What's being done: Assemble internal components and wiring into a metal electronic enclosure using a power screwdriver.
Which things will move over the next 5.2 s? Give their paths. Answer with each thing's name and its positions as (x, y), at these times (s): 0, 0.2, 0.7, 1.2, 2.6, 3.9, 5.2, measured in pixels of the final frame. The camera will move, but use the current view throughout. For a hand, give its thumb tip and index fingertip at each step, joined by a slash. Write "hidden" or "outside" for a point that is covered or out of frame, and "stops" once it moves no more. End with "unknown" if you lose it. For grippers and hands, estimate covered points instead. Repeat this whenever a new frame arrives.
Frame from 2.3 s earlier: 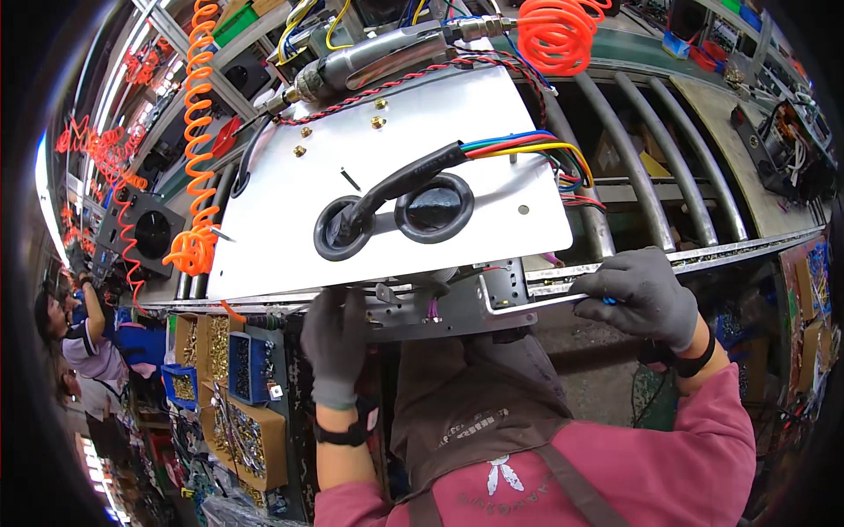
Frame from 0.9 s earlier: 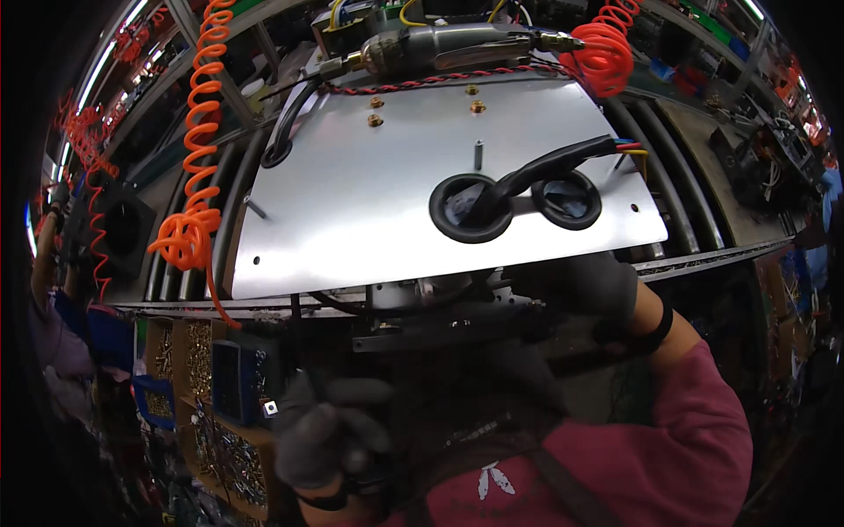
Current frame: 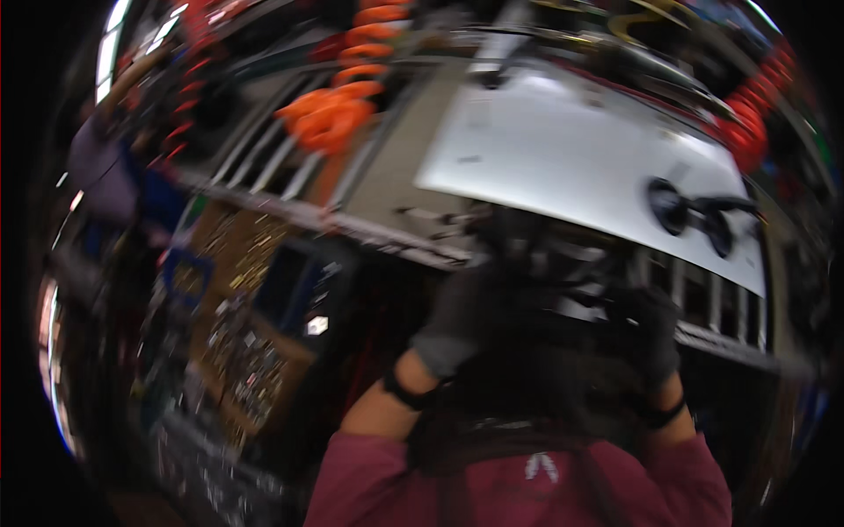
metal chassis with silver top plate and wiring: (593, 191) (595, 177) (586, 171) (579, 165) (596, 180) (607, 179) (579, 195)
left hand: (521, 298)/(524, 264) (478, 300)/(474, 259) (179, 364)/(178, 364) (185, 326)/(187, 323) (192, 317)/(190, 327) (197, 328)/(193, 320) (413, 296)/(423, 272)
right hand: (614, 315)/(614, 299) (616, 303)/(617, 293) (622, 296)/(622, 298) (626, 301)/(624, 296) (632, 309)/(630, 298) (628, 311)/(628, 294) (591, 328)/(593, 287)

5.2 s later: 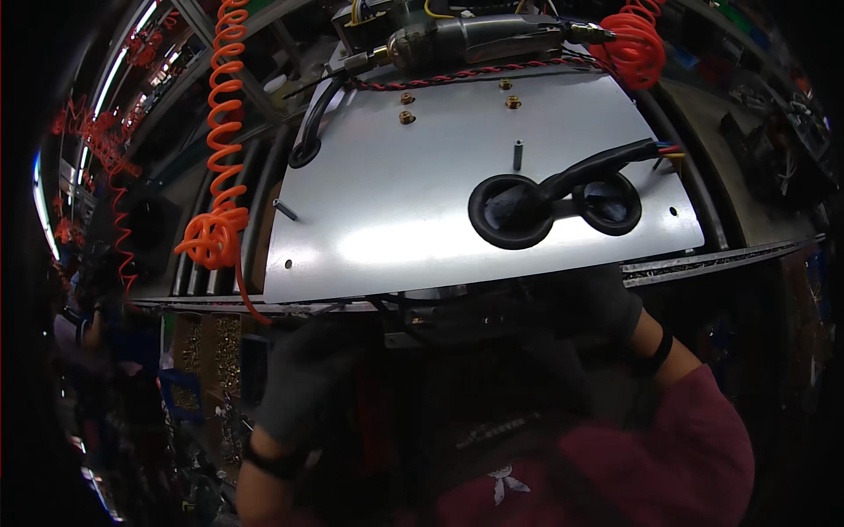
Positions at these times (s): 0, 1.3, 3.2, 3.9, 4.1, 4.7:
metal chassis with silver top plate and wiring: (475, 198) (473, 205) (479, 219) (481, 207) (486, 205) (486, 195)
left hand: (353, 357)/(355, 332) (411, 297)/(422, 289) (387, 297)/(393, 284) (435, 306)/(426, 300) (459, 314)/(442, 300) (474, 306)/(457, 281)
right hand: (541, 320)/(526, 281) (558, 315)/(544, 281) (549, 311)/(546, 282) (597, 273)/(590, 247) (589, 246)/(576, 225) (605, 216)/(596, 200)

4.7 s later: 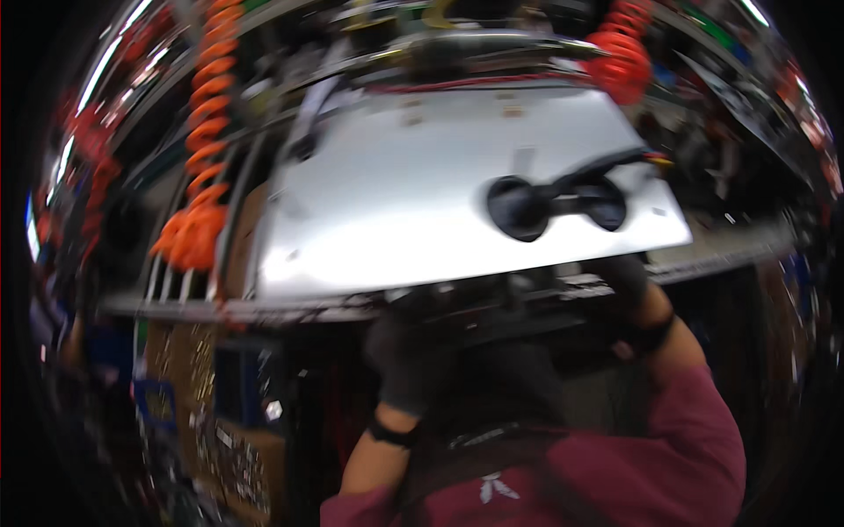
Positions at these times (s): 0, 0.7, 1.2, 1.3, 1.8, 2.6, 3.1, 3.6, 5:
metal chassis with silver top plate and wiring: (462, 204) (417, 179) stops
left hand: (449, 313)/(432, 289) (469, 324)/(450, 314) (484, 330)/(465, 320) (485, 330)/(466, 320) (479, 328)/(460, 318) (474, 339)/(455, 329) (436, 326)/(416, 319) (425, 317)/(401, 293) (422, 325)/(413, 308)
right hand: (577, 225)/(568, 210) (255, 466)/(249, 454) (255, 435)/(259, 431) (255, 436)/(260, 432) (264, 437)/(265, 434) (260, 439)/(262, 436) (296, 515)/(273, 503) (432, 343)/(430, 322) (430, 304)/(431, 288)

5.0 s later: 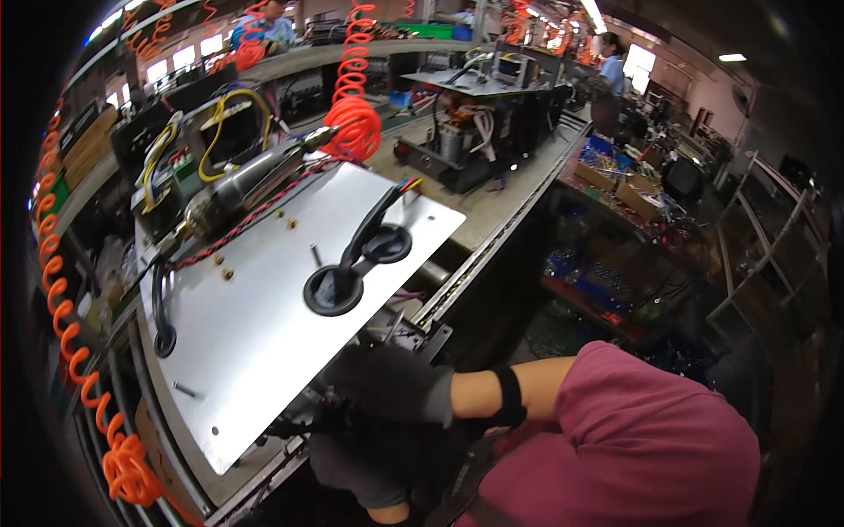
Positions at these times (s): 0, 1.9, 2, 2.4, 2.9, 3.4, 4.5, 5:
metal chassis with silver top plate and wiring: (290, 296) (290, 296) (290, 296) (290, 296) (290, 296) (290, 296) (309, 302) (289, 304)
left hand: (352, 415)/(335, 407) (352, 411)/(331, 399) (353, 411)/(332, 398) (348, 413)/(332, 408) (342, 416)/(329, 409) (347, 411)/(331, 407) (355, 404)/(314, 406) (333, 422)/(300, 432)
right hand: (344, 392)/(335, 382) (349, 392)/(347, 386) (351, 394)/(349, 389) (348, 391)/(342, 386) (344, 393)/(342, 382) (344, 391)/(338, 384) (414, 306)/(407, 309) (387, 313)/(378, 312)

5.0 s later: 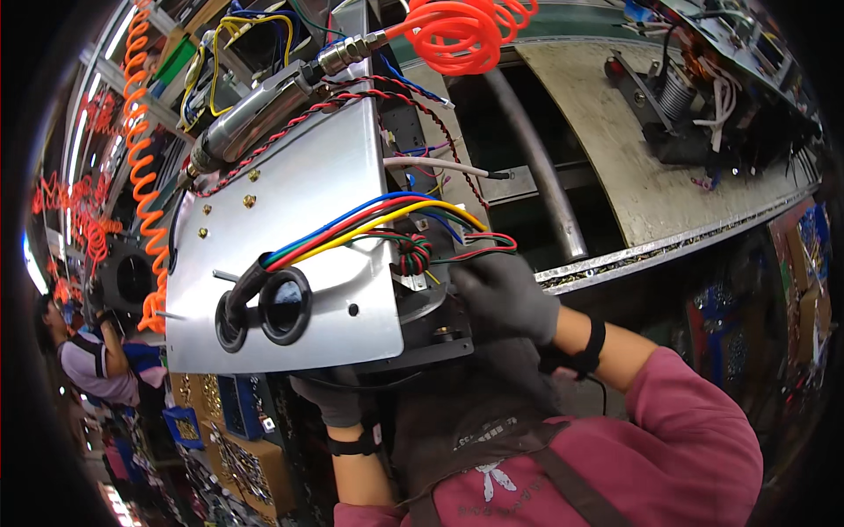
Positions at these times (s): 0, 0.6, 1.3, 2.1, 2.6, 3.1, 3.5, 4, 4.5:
metal chassis with silver top plate and wiring: (303, 250) (288, 256) (276, 268) (254, 258) (266, 263) (282, 266) (285, 261) (288, 262) (275, 273)
blue capacitor with yellow lead and ring terminal: hidden hidden hidden (380, 305) (397, 300) (415, 281) (456, 260) (463, 257) (444, 264)
left hand: (335, 346)/(307, 336) (331, 350)/(307, 327) (318, 360)/(299, 331) (275, 333)/(274, 304) (268, 332)/(267, 302) (269, 337)/(266, 307) (280, 332)/(274, 302) (287, 328)/(278, 299) (308, 351)/(282, 341)
right hand: (458, 275)/(454, 265) (425, 253)/(426, 248) (416, 317)/(412, 300) (392, 322)/(390, 302) (403, 316)/(397, 302) (417, 296)/(407, 296) (463, 260)/(455, 249) (446, 277)/(440, 259) (426, 290)/(415, 277)

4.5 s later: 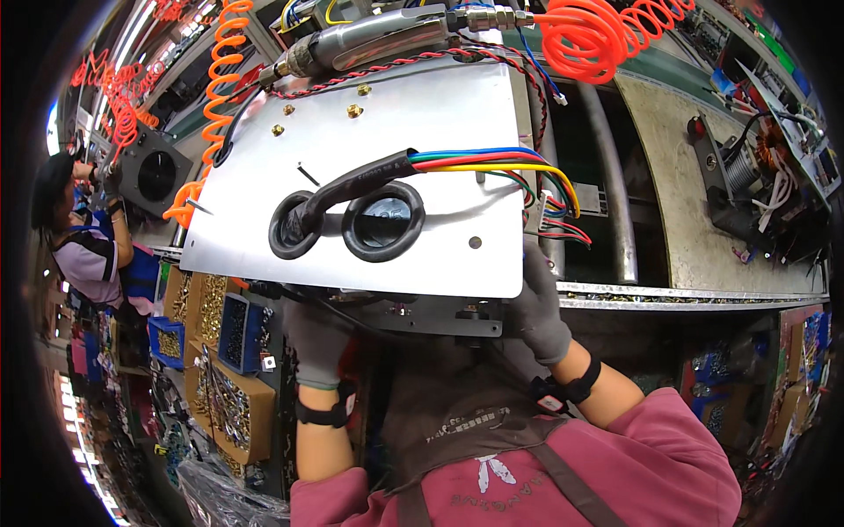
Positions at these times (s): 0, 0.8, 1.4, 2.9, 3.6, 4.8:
metal chassis with silver top plate and wiring: (369, 198) (387, 186) (391, 175) (366, 184) stops
blue capacitor with yellow lead and ring terminal: (527, 245) (494, 247) (487, 299) (256, 453) (254, 494) hidden
left hand: (350, 294)/(325, 275) (361, 287)/(340, 284) (358, 295)/(343, 277) (258, 460)/(268, 443) (253, 498)/(257, 481) (253, 473)/(255, 463)
right hand: (508, 265)/(500, 248) (479, 291)/(471, 267) (497, 293)/(483, 283) (287, 428)/(276, 420) (283, 471)/(278, 463) (281, 362)/(280, 347)

